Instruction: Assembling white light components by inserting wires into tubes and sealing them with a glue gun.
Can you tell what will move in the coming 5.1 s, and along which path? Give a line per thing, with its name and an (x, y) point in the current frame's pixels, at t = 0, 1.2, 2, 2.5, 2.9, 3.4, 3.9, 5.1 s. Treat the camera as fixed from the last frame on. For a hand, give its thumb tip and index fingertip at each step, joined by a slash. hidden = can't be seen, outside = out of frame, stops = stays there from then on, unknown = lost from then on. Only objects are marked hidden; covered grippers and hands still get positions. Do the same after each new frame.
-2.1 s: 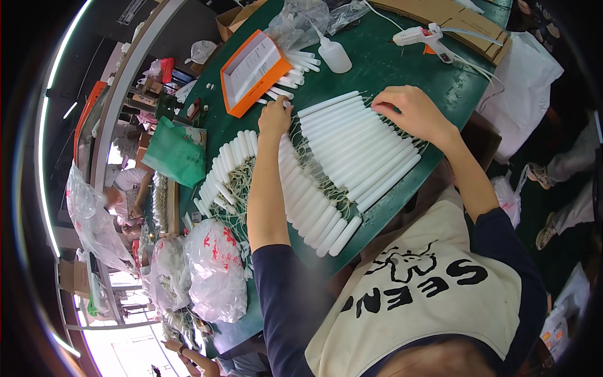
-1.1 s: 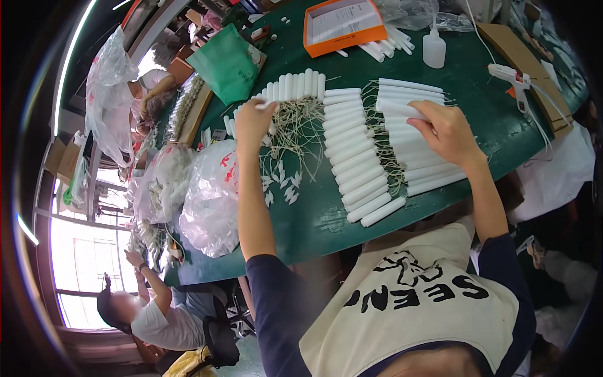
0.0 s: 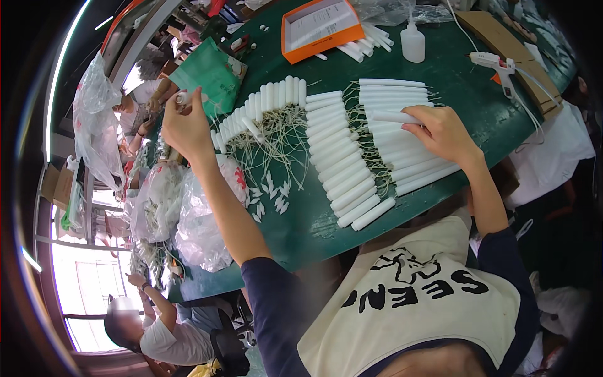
long white hollow tube: (396, 117) (454, 88) (423, 91) (386, 101) (396, 87) (412, 81) (425, 81) (412, 108)
short white tube with wires: (184, 99) (302, 58) (323, 93) (315, 83) (309, 89) (321, 115) hidden hidden
left hand: (198, 87)/(185, 93) (284, 64)/(280, 55) (317, 95)/(310, 88) (302, 85)/(298, 80) (302, 94)/(296, 86) (320, 116)/(316, 113) (383, 108)/(387, 98) (360, 92)/(367, 85)
right hand: (407, 126)/(406, 113) (422, 123)/(440, 97) (397, 120)/(424, 111) (368, 131)/(390, 126) (368, 106)/(392, 114) (402, 91)/(418, 97) (412, 93)/(428, 99) (413, 116)/(419, 104)

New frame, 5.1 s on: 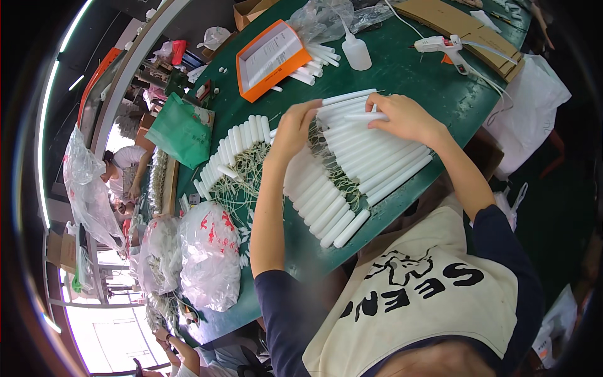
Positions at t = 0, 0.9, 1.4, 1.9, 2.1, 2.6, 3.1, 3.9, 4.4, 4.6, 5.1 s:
long white hollow tube: (369, 117) (347, 120) (342, 118) (336, 121) (336, 123) (335, 122) (335, 120) (330, 122) stops
left hand: (317, 115)/(322, 106) (312, 127)/(313, 116) (315, 125)/(313, 116) (315, 125)/(310, 118) (311, 123)/(308, 116) (308, 124)/(305, 117) (308, 126)/(305, 119) (306, 129)/(305, 120) (301, 127)/(297, 111) (300, 128)/(288, 106) (302, 128)/(295, 107)
right hand: (372, 124)/(376, 111) (350, 121)/(353, 113) (352, 117)/(353, 108) (346, 121)/(346, 109) (347, 122)/(344, 110) (340, 118)/(342, 110) (339, 120)/(342, 111) (335, 123)/(334, 111) (331, 118)/(329, 111) stops

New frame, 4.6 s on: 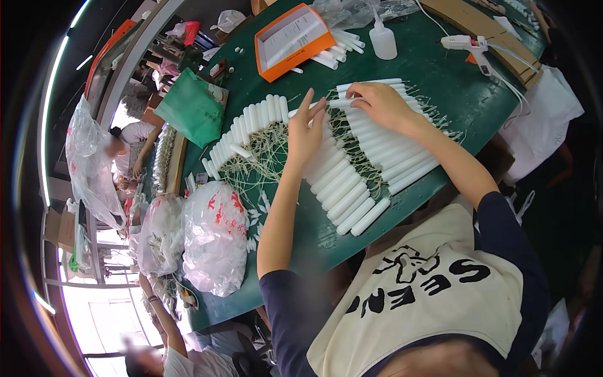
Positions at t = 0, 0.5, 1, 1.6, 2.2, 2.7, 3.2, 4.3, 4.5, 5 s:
short white tube with wires: (240, 151) (240, 151) (240, 151) (240, 151) (240, 151) (240, 151) (240, 147) (176, 127) (158, 132) (149, 138)
left hand: (321, 111)/(310, 87) (323, 111)/(318, 89) (305, 130)/(306, 121) (294, 130)/(302, 122) (300, 132)/(305, 122) (279, 126)/(283, 119) (251, 140)/(241, 156) (182, 123)/(175, 125) (161, 127)/(158, 131) (147, 139)/(142, 142)
right hand: (354, 102)/(353, 95) (356, 103)/(354, 96) (364, 102)/(359, 95) (366, 109)/(360, 102) (367, 115)/(361, 106) (375, 110)/(373, 101) (377, 108)/(385, 102) (383, 114)/(388, 111) (386, 114)/(390, 110) (386, 117)/(383, 104)

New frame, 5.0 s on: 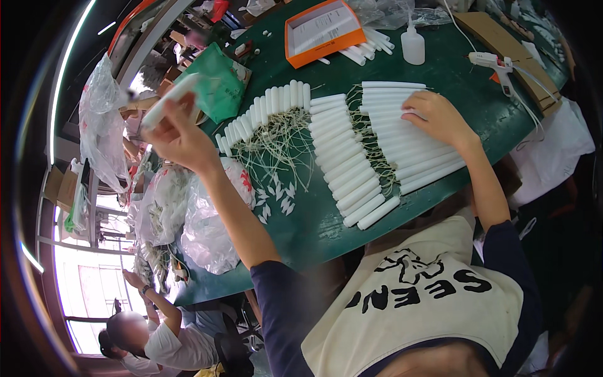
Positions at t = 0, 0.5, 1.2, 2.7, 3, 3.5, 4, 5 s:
short white tube with wires: (171, 100) (323, 85) (327, 102) hidden hidden hidden hidden hidden
long white hollow tube: hidden hidden hidden (345, 56) (417, 88) (450, 86) (454, 103) (409, 96)
left hand: (169, 101)/(163, 104) (326, 92)/(318, 85) (324, 98)/(326, 97) (344, 63)/(339, 61) (400, 86)/(404, 85) (398, 102)/(396, 101) (385, 78)/(383, 77) (361, 88)/(362, 86)
right hand: (407, 118)/(406, 106) (406, 88)/(402, 65) (416, 102)/(414, 95) (424, 109)/(424, 101) (428, 93)/(428, 73) (451, 94)/(453, 80) (457, 109)/(456, 100) (419, 103)/(420, 94)

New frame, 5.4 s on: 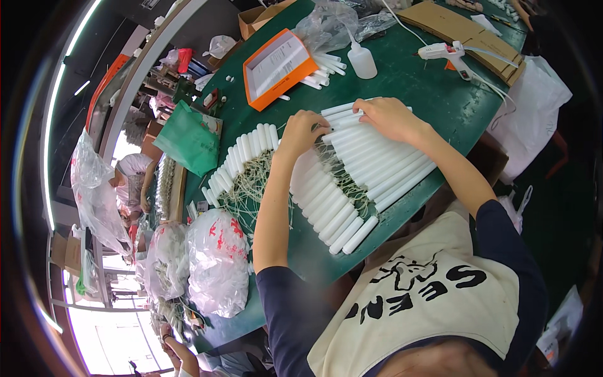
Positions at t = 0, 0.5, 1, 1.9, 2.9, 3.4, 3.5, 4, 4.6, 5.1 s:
short white tube with wires: hidden hidden hidden hidden hidden hidden hidden (211, 194) (182, 165) (190, 161)
left hand: (323, 130)/(325, 125) (319, 124)/(319, 119) (318, 124)/(317, 118) (315, 124)/(315, 121) (311, 130)/(315, 114) (234, 145)/(234, 142) (220, 157)/(219, 156) (228, 174)/(220, 187) (190, 164)/(191, 174) (193, 159)/(184, 163)
right hand: (362, 121)/(360, 111) (354, 118)/(348, 110) (350, 121)/(346, 113) (343, 117)/(345, 109) (351, 122)/(342, 116) (353, 122)/(344, 116) (355, 123)/(347, 116) (354, 123)/(347, 117) (350, 128)/(347, 122) (352, 128)/(350, 123)

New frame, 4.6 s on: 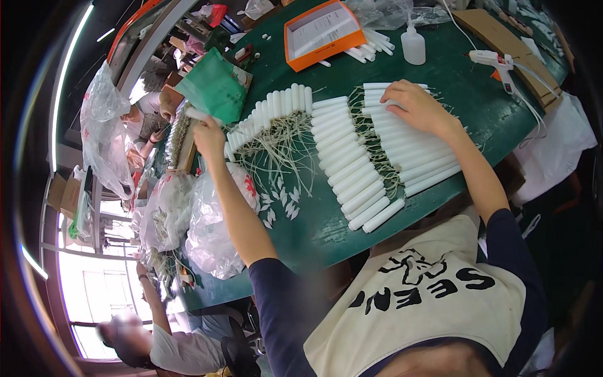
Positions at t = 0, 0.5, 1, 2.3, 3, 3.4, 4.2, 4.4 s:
short white tube with wires: (201, 116) (211, 112) (238, 120) (309, 73) (320, 107) hidden hidden hidden
short white tube with wires: hidden (265, 152) (277, 156) stops
long white hollow tube: hidden hidden hidden hidden hidden hidden (372, 69) (413, 96)
left hand: (209, 116)/(208, 127) (214, 110)/(204, 114) (246, 116)/(239, 118) (306, 79)/(305, 70) (329, 87)/(328, 83) (351, 72)/(350, 56) (368, 74)/(365, 73) (394, 101)/(400, 90)
right hand: (388, 108)/(385, 102) (390, 109)/(388, 104) (390, 111)/(389, 105) (380, 89)/(376, 67) (403, 99)/(399, 94) (421, 111)/(418, 105) (420, 106)/(416, 91) (420, 100)/(416, 80)

